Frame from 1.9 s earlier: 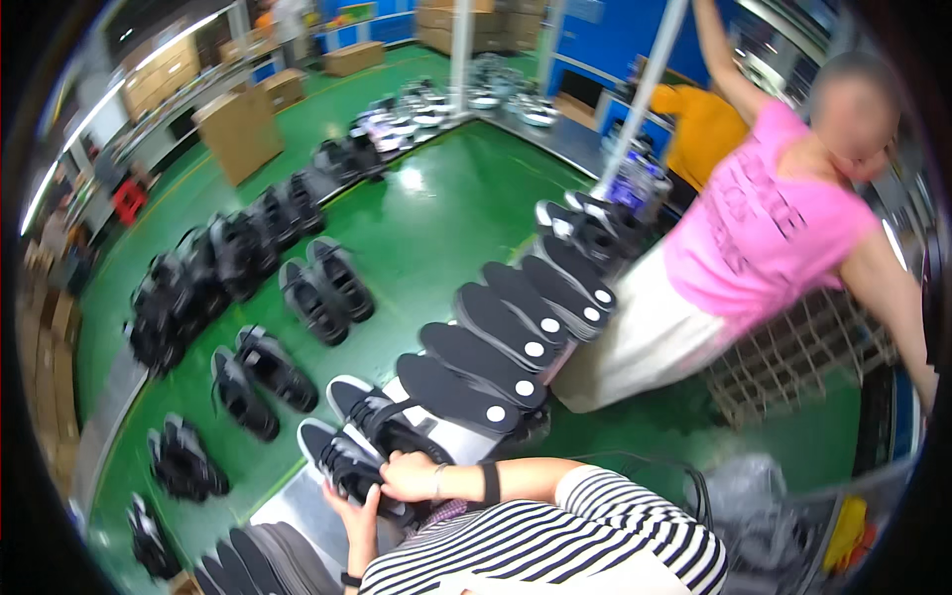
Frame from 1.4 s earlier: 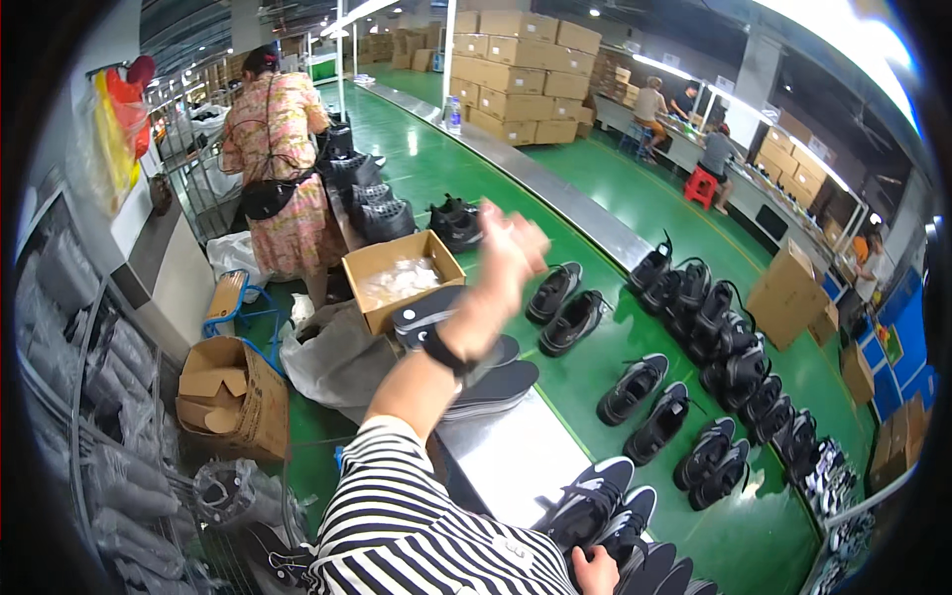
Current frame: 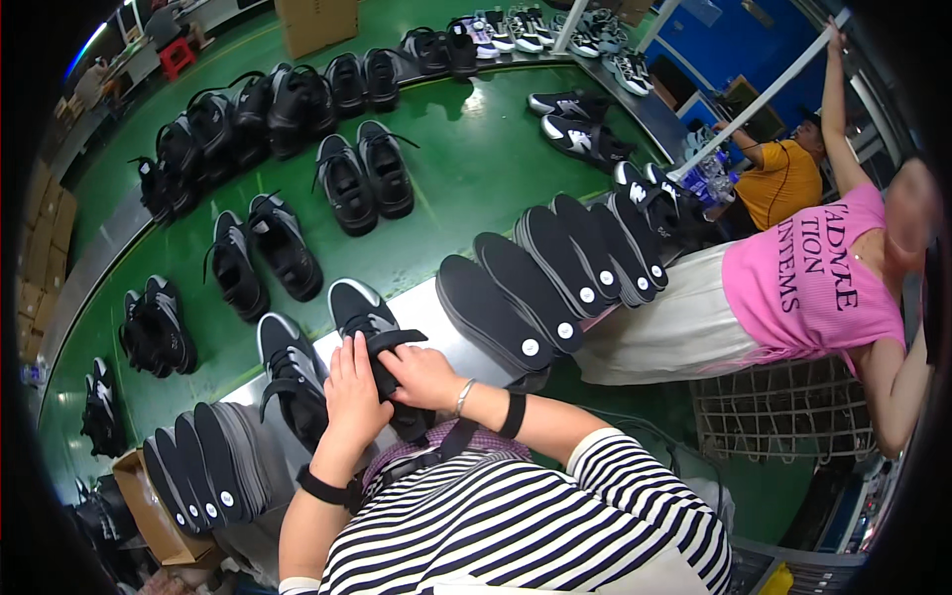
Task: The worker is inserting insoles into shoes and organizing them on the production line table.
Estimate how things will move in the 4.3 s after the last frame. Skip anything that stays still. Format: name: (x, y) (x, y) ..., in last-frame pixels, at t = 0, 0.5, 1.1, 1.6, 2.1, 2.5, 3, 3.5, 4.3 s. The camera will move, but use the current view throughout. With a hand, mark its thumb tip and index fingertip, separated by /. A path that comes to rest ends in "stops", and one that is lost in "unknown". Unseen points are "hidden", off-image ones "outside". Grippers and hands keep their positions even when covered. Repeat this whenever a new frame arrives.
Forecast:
black and grey strap sneaker: (293, 379) (293, 379) (293, 379) (293, 379) (293, 379) (293, 379) (293, 379) (293, 379) (320, 372)
black and grey strap sneaker: (375, 345) (384, 355) (366, 344) (385, 330) (366, 359) (349, 387) (349, 387) (358, 365) (375, 331)
left hand: (383, 402)/(357, 339) (367, 347)/(362, 336) (384, 332)/(379, 327) (363, 279)/(359, 279) (344, 296)/(335, 290) (356, 356)/(318, 346) (173, 492)/(171, 486) (204, 418)/(201, 413) (317, 384)/(308, 370)
right hand: (397, 392)/(386, 358) (391, 343)/(385, 340) (381, 344)/(377, 329) (373, 322)/(365, 318) (372, 324)/(365, 310) (384, 342)/(384, 339) (416, 373)/(419, 354) (415, 387)/(415, 365) (501, 308)/(497, 295)

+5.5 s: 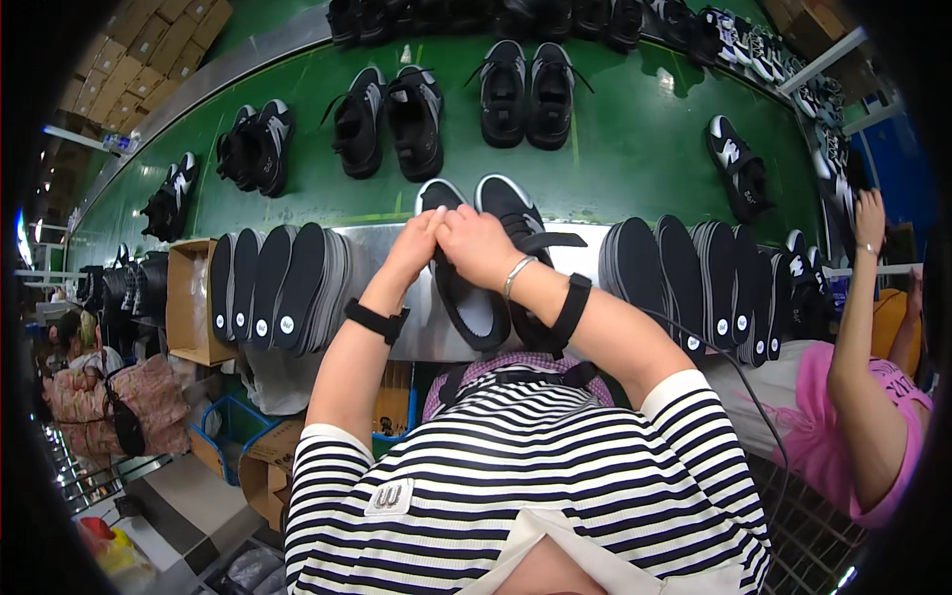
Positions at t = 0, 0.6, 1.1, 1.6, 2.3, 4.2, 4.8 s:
black and grey strap sneaker: (461, 275) (446, 251) (467, 256) (472, 241) (581, 113) hidden hidden
black and grey strap sneaker: (521, 245) (521, 245) (521, 245) (555, 256) (646, 122) hidden hidden
left hand: (443, 209)/(453, 224) (474, 311)/(478, 286) (208, 222)/(191, 215) (519, 282)/(495, 252) (622, 98)/(606, 96) (708, 238)/(702, 194) (497, 516)/(507, 513)
right hand: (456, 250)/(447, 234) (496, 312)/(501, 308) (501, 308)/(509, 302) (563, 331)/(561, 325) (883, 460)/(868, 461) (453, 466)/(446, 460) (442, 486)/(441, 467)

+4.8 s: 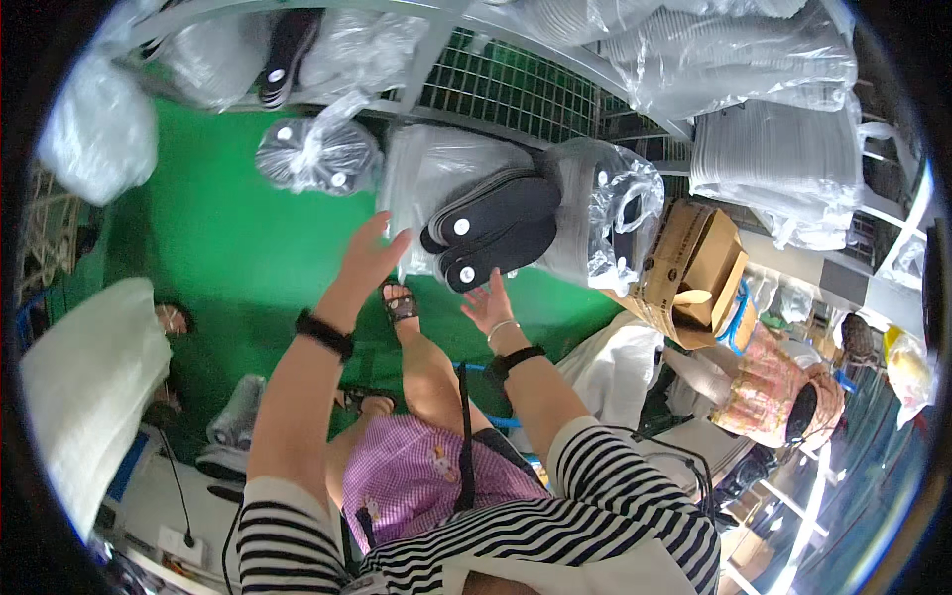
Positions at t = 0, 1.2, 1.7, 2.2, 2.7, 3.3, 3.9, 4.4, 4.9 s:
stack of black insoles: (491, 208) hidden outside outside outside stops
stack of black insoles: (498, 253) (215, 516) outside outside outside stops
left hand: (408, 236)/(386, 214) outside outside outside outside outside outside outside outside
right hand: (495, 267)/(485, 277) (309, 556)/(261, 516) outside outside outside outside outside outside outside

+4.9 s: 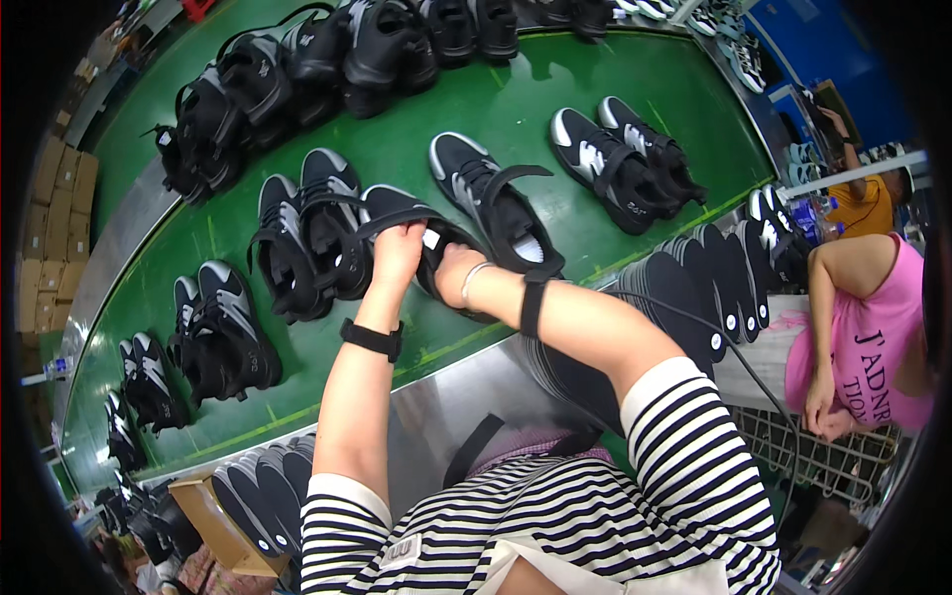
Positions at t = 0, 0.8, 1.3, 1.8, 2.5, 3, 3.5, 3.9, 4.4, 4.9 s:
black and grey strap sneaker: (424, 245) (436, 256) (431, 266) stops
black and grey strap sneaker: (494, 205) (494, 205) (494, 205) (490, 212) (484, 229) (484, 222) (465, 237) (458, 227) (473, 235) (478, 231)
black insole: (437, 265) (463, 270) (456, 286) (456, 286) (456, 286) (456, 286) (456, 286) (456, 286) (456, 286) hidden
black insole: hidden hidden hidden (675, 305) (536, 271) (513, 248) (491, 251) (473, 242) (498, 255) (505, 251)
left hand: (422, 219)/(420, 220) (375, 256)/(352, 239) (392, 259)/(384, 246) (500, 225)/(490, 172) (485, 205)/(488, 206) (491, 195)/(482, 205) (466, 207)/(458, 214) (465, 203)/(456, 210) (469, 203)/(465, 209) (478, 250)/(447, 232)
right hand: (447, 283)/(449, 270) (491, 310)/(489, 302) (499, 323)/(495, 297) (667, 347)/(692, 326) (525, 271)/(529, 265) (514, 249)/(518, 245) (502, 284)/(500, 275) (481, 264)/(484, 260) (530, 297)/(534, 293) (521, 288)/(522, 286)

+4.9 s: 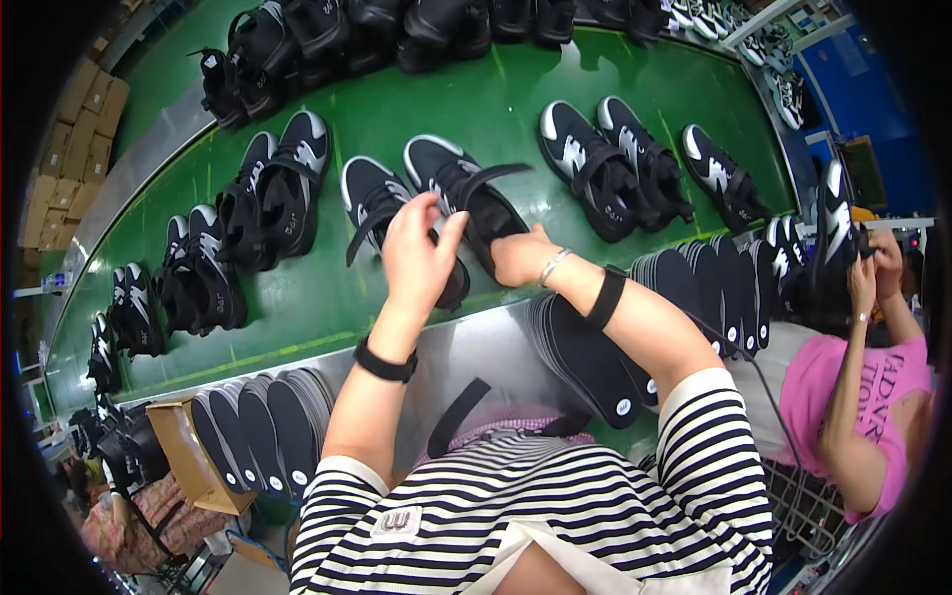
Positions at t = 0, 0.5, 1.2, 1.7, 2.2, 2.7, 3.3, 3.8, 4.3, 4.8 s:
black and grey strap sneaker: (384, 220) (392, 208) (359, 188) stops
black and grey strap sneaker: (469, 205) (458, 208) (430, 191) stops
stack of black insoles: (583, 361) (583, 361) (599, 357) (596, 363) (401, 423) (388, 388) stops
stack of black insoles: (662, 286) (662, 286) (661, 317) (664, 323) (675, 321) (689, 296) (470, 377) (526, 366) stops
black insole: (492, 226) (468, 234) (439, 218) hidden hidden hidden hidden hidden hidden hidden
black insole: hidden hidden hidden hidden hidden hidden (633, 310) (669, 246) (624, 199) (581, 203)
left hand: (460, 216)/(431, 194) (442, 228)/(410, 218) (564, 321)/(527, 273) (558, 336)/(542, 293) (387, 366)/(393, 306) (482, 351)/(462, 279) (473, 385)/(432, 351) (586, 203)/(562, 176) (584, 164)/(576, 160) (573, 159)/(567, 159)
right hand: (505, 268)/(506, 267) (575, 360)/(573, 331) (667, 355)/(684, 330) (668, 359)/(690, 328) (685, 352)/(687, 329) (667, 364)/(664, 320) (632, 356)/(652, 324) (683, 278)/(686, 271) (654, 220)/(652, 217) (588, 213)/(593, 204)

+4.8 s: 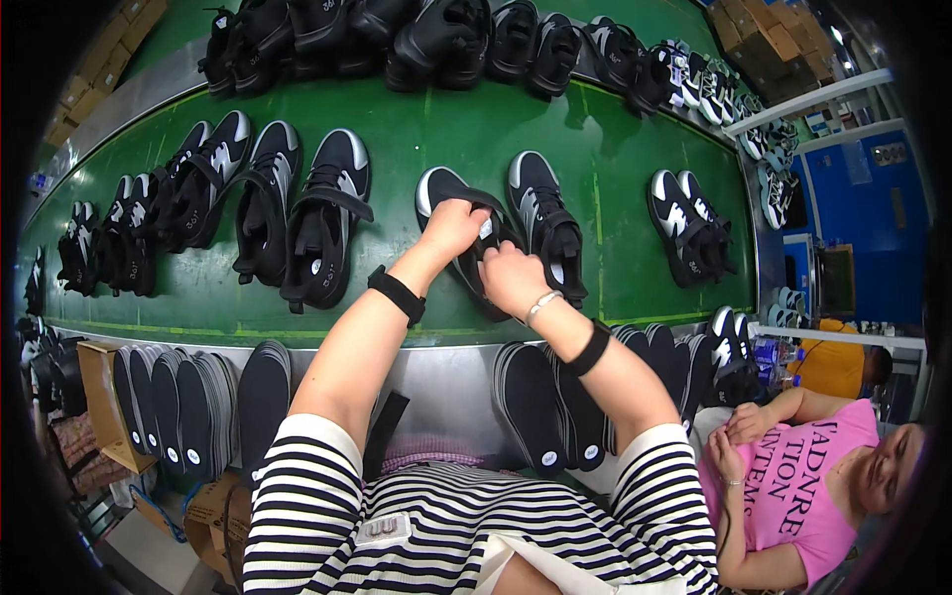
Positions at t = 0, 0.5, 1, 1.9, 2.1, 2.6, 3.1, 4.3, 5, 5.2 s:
black and grey strap sneaker: (469, 238) (468, 244) (455, 234) (404, 194) stops
black and grey strap sneaker: (544, 223) (544, 223) (544, 223) (563, 221) (497, 184) (508, 209) (535, 228) (506, 232) (496, 255) (500, 254)
black insole: (483, 265) (478, 271) (461, 256) hidden hidden hidden hidden hidden hidden hidden
left hand: (488, 214)/(485, 212) (481, 219)/(484, 215) (458, 219)/(461, 212) (552, 250)/(556, 193) (510, 211)/(500, 189) (502, 182)/(501, 184) (545, 182)/(535, 188) (496, 233)/(497, 208) (511, 220)/(508, 215) (511, 220)/(510, 217)
right hand: (487, 277)/(497, 268) (486, 278)/(487, 277) (460, 280)/(462, 279) (577, 251)/(578, 245) (508, 211)/(511, 208) (513, 216)/(515, 213) (542, 231)/(546, 218) (580, 273)/(592, 253) (577, 406)/(602, 388) (578, 404)/(603, 390)

